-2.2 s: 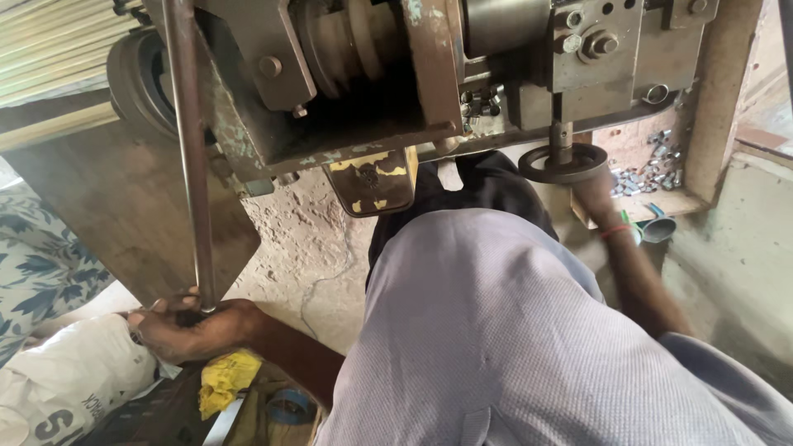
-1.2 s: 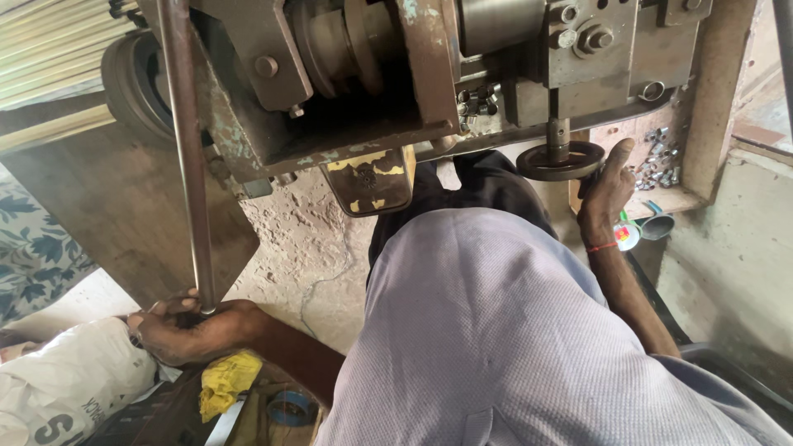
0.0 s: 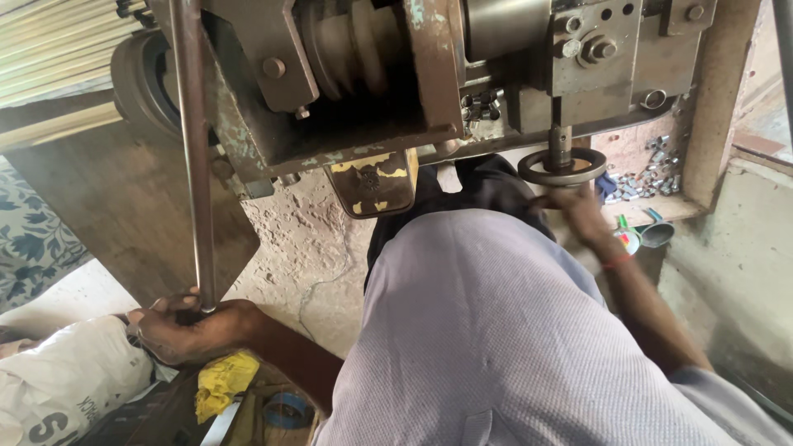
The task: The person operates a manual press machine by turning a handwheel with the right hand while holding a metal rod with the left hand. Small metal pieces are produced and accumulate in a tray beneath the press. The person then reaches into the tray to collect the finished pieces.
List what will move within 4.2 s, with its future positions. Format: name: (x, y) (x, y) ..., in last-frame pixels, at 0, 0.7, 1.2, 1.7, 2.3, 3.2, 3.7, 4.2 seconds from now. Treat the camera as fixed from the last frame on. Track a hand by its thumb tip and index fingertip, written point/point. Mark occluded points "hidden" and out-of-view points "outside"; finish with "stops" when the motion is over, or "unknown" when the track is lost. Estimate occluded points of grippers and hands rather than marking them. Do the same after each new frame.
left hand: (153, 314)/(172, 298) (152, 318)/(170, 296) (181, 301)/(145, 311) (169, 301)/(146, 307) (196, 300)/(165, 319) (171, 303)/(131, 310) (158, 320)/(166, 301) (170, 310)/(139, 309)
right hand: (552, 187)/(549, 175) (633, 151)/(581, 178) (638, 149)/(583, 173) (555, 176)/(542, 194) (543, 165)/(541, 156) (601, 163)/(566, 168) (634, 152)/(581, 164) (550, 159)/(549, 159)

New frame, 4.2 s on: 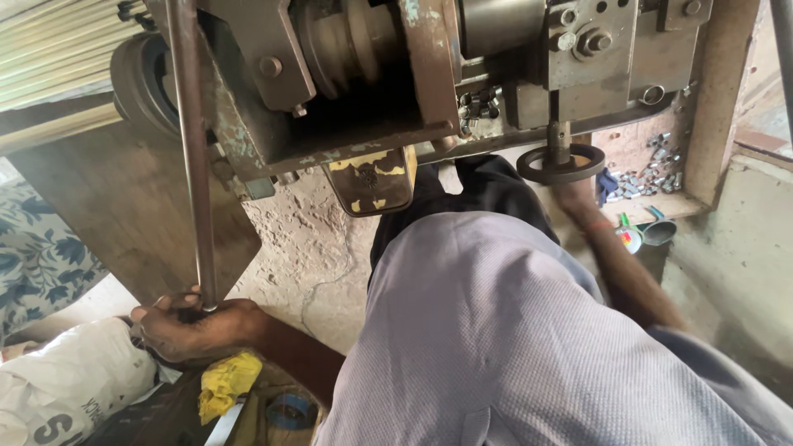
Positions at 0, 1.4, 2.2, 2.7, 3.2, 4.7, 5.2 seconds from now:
left hand: (171, 307)/(140, 306) (172, 287)/(178, 302) (136, 320)/(171, 302) (188, 304)/(151, 322) (139, 325)/(171, 298) (159, 307)/(188, 301) (143, 325)/(172, 297)
right hand: (550, 158)/(550, 157) (625, 148)/(576, 152) (542, 170)/(537, 172) (563, 170)/(542, 164) (569, 167)/(560, 158) (585, 186)/(571, 190) (537, 177)/(539, 168)

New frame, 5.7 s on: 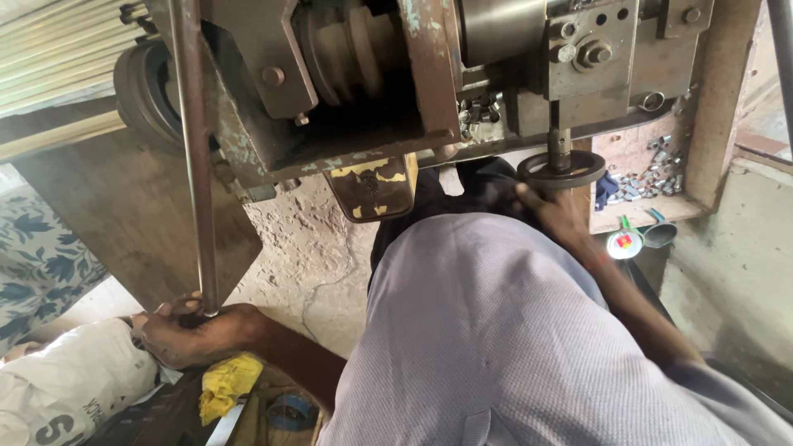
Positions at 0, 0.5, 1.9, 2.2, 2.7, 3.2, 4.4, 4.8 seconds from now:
left hand: (160, 320)/(175, 306) (162, 315)/(178, 307) (170, 303)/(183, 308) (151, 312)/(174, 308) (160, 311)/(171, 308) (160, 319)/(165, 304) (152, 322)/(174, 306) (159, 319)/(133, 309)
right hand: (531, 193)/(532, 184) (630, 151)/(581, 176) (533, 189)/(533, 182) (523, 188)/(530, 178) (630, 148)/(580, 172) (521, 181)/(519, 174) (529, 175)/(532, 166) (626, 153)/(574, 164)

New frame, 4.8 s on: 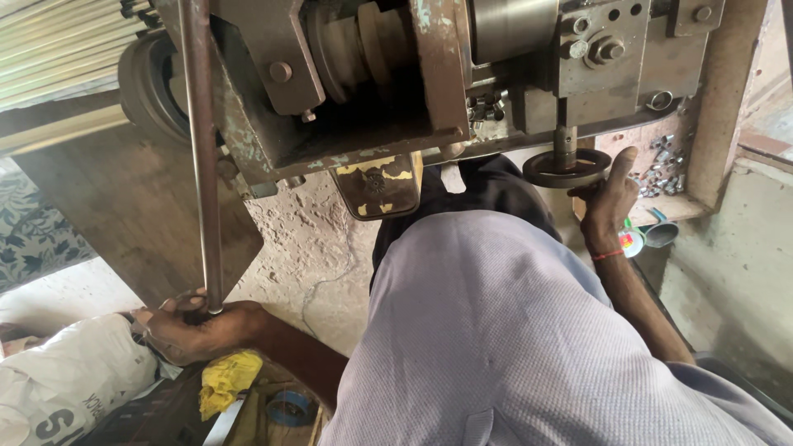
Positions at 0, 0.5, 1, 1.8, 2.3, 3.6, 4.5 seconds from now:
left hand: (165, 314)/(139, 304) (153, 327)/(185, 305) (148, 322)/(182, 298) (154, 310)/(178, 302) (159, 311)/(182, 302) (200, 317)/(177, 319) (151, 325)/(182, 299)
right hand: (635, 152)/(581, 163) (610, 162)/(577, 181) (574, 194)/(559, 196) (565, 168)/(571, 152) (633, 151)/(583, 156) (563, 174)/(549, 165) (627, 154)/(582, 161)

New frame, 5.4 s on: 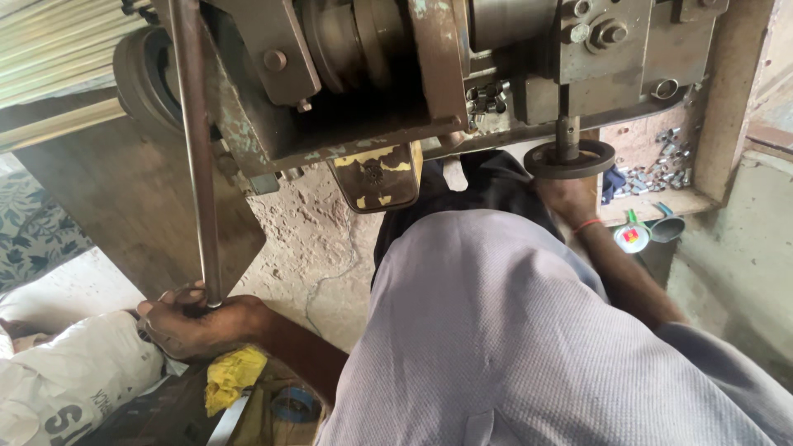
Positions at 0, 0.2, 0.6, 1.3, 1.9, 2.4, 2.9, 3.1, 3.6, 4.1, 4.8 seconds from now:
left hand: (142, 316)/(178, 293) (154, 309)/(168, 295) (188, 308)/(155, 305) (157, 310)/(174, 295) (154, 320)/(182, 297) (146, 316)/(176, 292) (193, 303)/(159, 319) (166, 308)/(168, 298) (162, 301)/(182, 297) (138, 323)/(176, 297) (167, 309)/(187, 301)
right hand: (542, 168)/(540, 167) (581, 184)/(567, 192) (564, 166)/(556, 156) (582, 163)/(565, 168) (645, 144)/(592, 160) (533, 178)/(535, 169) (564, 160)/(546, 157) (537, 174)/(539, 167) (535, 184)/(532, 188) (642, 141)/(588, 155) (594, 170)/(590, 164)

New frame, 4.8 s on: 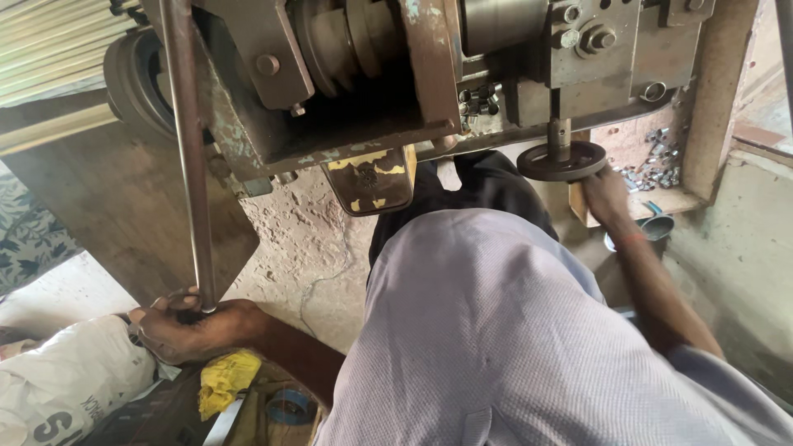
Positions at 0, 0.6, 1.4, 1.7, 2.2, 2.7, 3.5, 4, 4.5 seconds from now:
left hand: (158, 312)/(180, 304) (138, 329)/(170, 305) (163, 299)/(123, 314) (157, 307)/(121, 309) (165, 304)/(170, 304) (175, 303)/(144, 317) (157, 306)/(172, 299) (154, 321)/(164, 296) (146, 324)/(165, 296)
right hand: (585, 170)/(582, 165) (532, 171)/(517, 161) (628, 145)/(578, 157) (632, 147)/(581, 170) (515, 178)/(521, 174) (534, 177)/(521, 167) (542, 178)/(530, 183) (632, 143)/(583, 172) (511, 173)/(520, 168)

